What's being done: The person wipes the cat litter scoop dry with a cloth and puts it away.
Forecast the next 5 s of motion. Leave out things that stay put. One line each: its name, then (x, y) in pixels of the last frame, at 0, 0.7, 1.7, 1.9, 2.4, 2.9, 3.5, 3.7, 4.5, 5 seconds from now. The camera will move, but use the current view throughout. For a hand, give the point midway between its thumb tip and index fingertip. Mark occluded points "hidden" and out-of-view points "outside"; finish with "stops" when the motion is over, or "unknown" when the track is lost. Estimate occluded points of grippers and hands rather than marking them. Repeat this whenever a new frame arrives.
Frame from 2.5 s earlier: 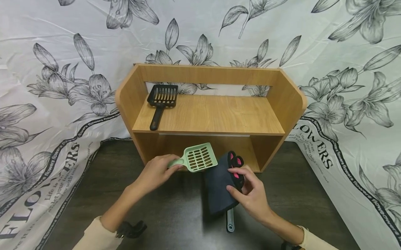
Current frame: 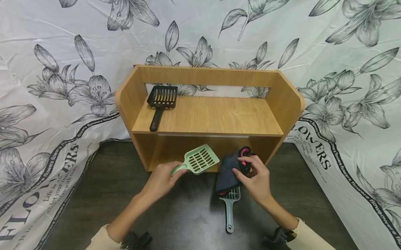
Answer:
green litter scoop: (196, 162) (179, 152) (167, 149) stops
dark blue cloth with pink lining: (232, 172) (235, 182) (237, 183) (237, 183) (241, 180) (246, 179) (253, 178) (254, 178) (254, 181) (256, 181)
left hand: (183, 170) (170, 163) (165, 161) (165, 161) (166, 156) (195, 172) (221, 193) (224, 196) (220, 196) (215, 199)
right hand: (234, 166) (238, 169) (241, 171) (240, 172) (245, 168) (248, 169) (255, 168) (256, 168) (256, 172) (258, 171)

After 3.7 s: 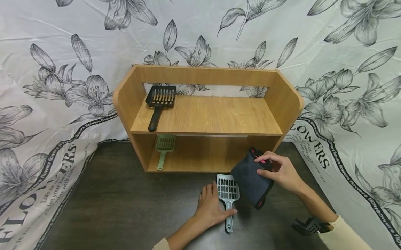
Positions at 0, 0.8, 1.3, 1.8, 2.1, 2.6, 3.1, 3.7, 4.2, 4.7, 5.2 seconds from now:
light blue litter scoop: (229, 197) (226, 194) (225, 194) (222, 189) (220, 185) (218, 180) (213, 182) (211, 192) (210, 187) (215, 198) (214, 197)
dark blue cloth with pink lining: (253, 178) (253, 180) (255, 181) (248, 181) (233, 181) (237, 177) (247, 173) (228, 187) (241, 183) (239, 171) (229, 176)
left hand: (223, 196) (219, 195) (215, 199) (211, 193) (214, 189) (211, 186) (203, 187) (209, 191) (206, 190) (207, 196) (209, 197)
right hand: (255, 168) (255, 171) (258, 170) (243, 175) (225, 180) (230, 177) (245, 166) (218, 187) (236, 177) (241, 169) (236, 179)

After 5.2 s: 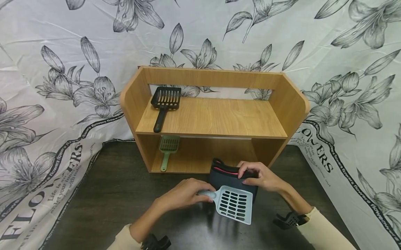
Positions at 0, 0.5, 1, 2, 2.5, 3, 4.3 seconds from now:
light blue litter scoop: (227, 201) (219, 195) (229, 203) (216, 185) (224, 180) (221, 180) (219, 174)
dark blue cloth with pink lining: (233, 178) (248, 183) (237, 177) (250, 186) (225, 196) (223, 198) hidden
left hand: (212, 199) (205, 194) (214, 200) (202, 186) (209, 182) (206, 182) (204, 178)
right hand: (240, 182) (253, 181) (242, 172) (249, 172) (236, 172) (236, 174) unknown

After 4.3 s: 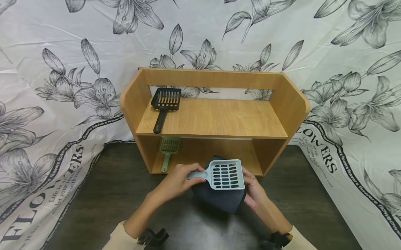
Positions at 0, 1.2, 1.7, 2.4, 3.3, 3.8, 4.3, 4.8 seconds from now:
light blue litter scoop: (219, 175) (204, 158) (213, 162) (209, 163) (212, 164) (210, 164) (202, 156) (196, 151)
dark blue cloth with pink lining: hidden (234, 184) (221, 184) (245, 171) (232, 182) (246, 172) (255, 184) (242, 190)
left hand: (204, 179) (192, 167) (201, 172) (197, 174) (202, 175) (198, 175) (193, 167) (190, 162)

